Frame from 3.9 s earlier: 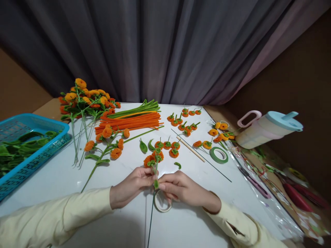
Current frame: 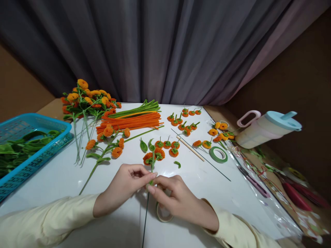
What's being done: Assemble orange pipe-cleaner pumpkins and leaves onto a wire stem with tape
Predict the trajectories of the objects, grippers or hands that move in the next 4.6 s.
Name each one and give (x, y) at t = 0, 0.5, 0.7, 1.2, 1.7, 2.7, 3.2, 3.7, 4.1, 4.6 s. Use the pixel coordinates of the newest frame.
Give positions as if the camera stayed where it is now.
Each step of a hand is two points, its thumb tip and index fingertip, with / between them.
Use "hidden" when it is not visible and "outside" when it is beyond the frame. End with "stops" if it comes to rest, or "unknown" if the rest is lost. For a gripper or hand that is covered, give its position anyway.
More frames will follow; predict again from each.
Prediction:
light green floral tape roll: (165, 211) (164, 204) (165, 204) (163, 206) (164, 212) (163, 208) (167, 211) (167, 211) (169, 215) (171, 215)
left hand: (157, 174)/(152, 184) (157, 172)/(149, 184) (157, 171)/(150, 183) (158, 167)/(149, 178) (156, 170)/(144, 181) (154, 178)/(142, 185) (152, 177)/(142, 184) (153, 177)/(140, 183) (154, 177)/(144, 180) (156, 177)/(147, 179)
right hand: (150, 188)/(151, 197) (157, 183)/(153, 194) (157, 178)/(153, 192) (155, 177)/(148, 192) (156, 173)/(154, 189) (155, 178)/(152, 194) (148, 186)/(152, 192) (150, 185)/(148, 196) (151, 183)/(148, 191) (154, 181)/(152, 189)

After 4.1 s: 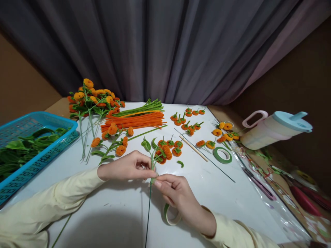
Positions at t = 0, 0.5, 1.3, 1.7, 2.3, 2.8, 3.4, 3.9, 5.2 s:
left hand: (158, 175)/(147, 178) (160, 175)/(151, 177) (159, 181)/(152, 183) (159, 178)/(154, 178) (159, 179)/(154, 180) (162, 178)/(155, 179) (163, 180)/(156, 183) (160, 180)/(154, 188) (155, 179)/(151, 177)
right hand: (155, 181)/(152, 189) (157, 179)/(155, 187) (156, 184)/(152, 189) (159, 184)/(154, 190) (158, 182)/(156, 187) (158, 182)/(151, 185) (160, 184)/(159, 189) (156, 189)/(155, 193) (153, 189)/(151, 195)

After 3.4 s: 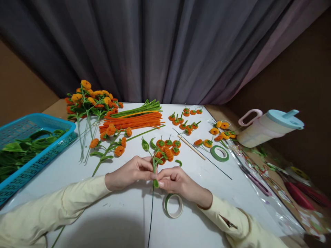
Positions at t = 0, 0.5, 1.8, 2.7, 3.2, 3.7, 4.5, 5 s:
left hand: (161, 178)/(155, 182) (159, 178)/(153, 186) (154, 177)/(150, 175) (160, 172)/(156, 177) (158, 171)/(151, 173) (159, 174)/(149, 180) (160, 176)/(151, 181) (155, 173)/(150, 176)
right hand: (158, 182)/(157, 187) (155, 186)/(154, 191) (152, 187)/(150, 193) (154, 178)/(159, 190) (154, 178)/(154, 187) (155, 181)/(150, 190) (154, 183)/(146, 192) (155, 181)/(151, 194)

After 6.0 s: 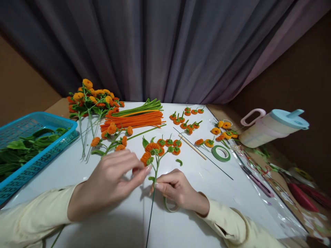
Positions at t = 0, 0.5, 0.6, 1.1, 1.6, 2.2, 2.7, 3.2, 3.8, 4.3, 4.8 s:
light green floral tape roll: (172, 201) (172, 203) (172, 204) hidden hidden (170, 208) stops
left hand: (145, 168)/(140, 174) (157, 179)/(151, 183) (157, 176)/(154, 177) (156, 173)/(154, 184) (157, 170)/(161, 175) (154, 168)/(159, 173) (155, 170)/(159, 158) (152, 168)/(154, 166) (149, 171)/(157, 159) (155, 175)/(163, 157) (150, 163)/(151, 170)
right hand: (154, 184)/(151, 197) (154, 183)/(155, 199) (154, 184)/(158, 201) (152, 184)/(162, 200) (151, 180)/(157, 202) (151, 182)/(145, 190) (150, 185)/(155, 201) (150, 187)/(145, 195) (150, 187)/(145, 197) (150, 188)/(144, 198) (151, 186)/(146, 195)

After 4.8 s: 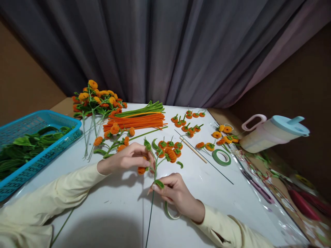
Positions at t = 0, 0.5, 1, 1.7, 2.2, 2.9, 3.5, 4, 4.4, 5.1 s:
light green floral tape roll: (173, 209) (171, 205) (171, 204) (172, 204) (173, 205) (169, 195) stops
left hand: (152, 164)/(153, 170) (159, 165)/(156, 170) (158, 166)/(154, 169) (158, 159)/(159, 165) (145, 184)/(155, 176) (156, 178)/(158, 176) (156, 177)/(157, 176) (155, 177)/(157, 176) (155, 177)/(157, 176) (151, 177)/(158, 173)
right hand: (152, 186)/(147, 195) (152, 183)/(148, 193) (151, 185)/(152, 196) (152, 183)/(147, 193) (153, 185)/(148, 195) (152, 178)/(153, 194) (152, 179)/(153, 195) (152, 179)/(151, 194) (152, 178)/(158, 194) (152, 178)/(156, 195)

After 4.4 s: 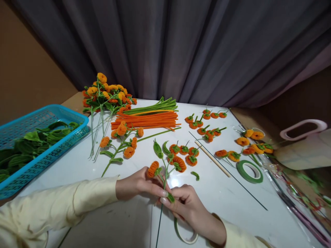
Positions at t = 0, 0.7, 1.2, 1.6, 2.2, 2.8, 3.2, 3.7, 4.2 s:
wire stem with orange pipe-cleaner pumpkins and leaf: (165, 184) (165, 185) (165, 184) (166, 184) (166, 184) (166, 185) (167, 185) (165, 191) (168, 193)
light green floral tape roll: (186, 229) (186, 228) (186, 228) (186, 228) (186, 228) (186, 227) (185, 228) (188, 228) outside
left hand: (166, 196)/(169, 194) (161, 195)/(170, 190) (162, 194)/(170, 193) (163, 195)/(170, 192) (163, 194)/(170, 192) (164, 195)/(170, 191) (168, 195)/(171, 193) (169, 202)/(161, 197) (170, 206)/(172, 206)
right hand: (162, 197)/(168, 217) (163, 197)/(166, 218) (162, 198)/(159, 215) (163, 198)/(167, 220) (163, 198)/(163, 217) (163, 197)/(173, 219) (164, 197)/(161, 213) (164, 206)/(162, 224) (164, 218)/(170, 235)

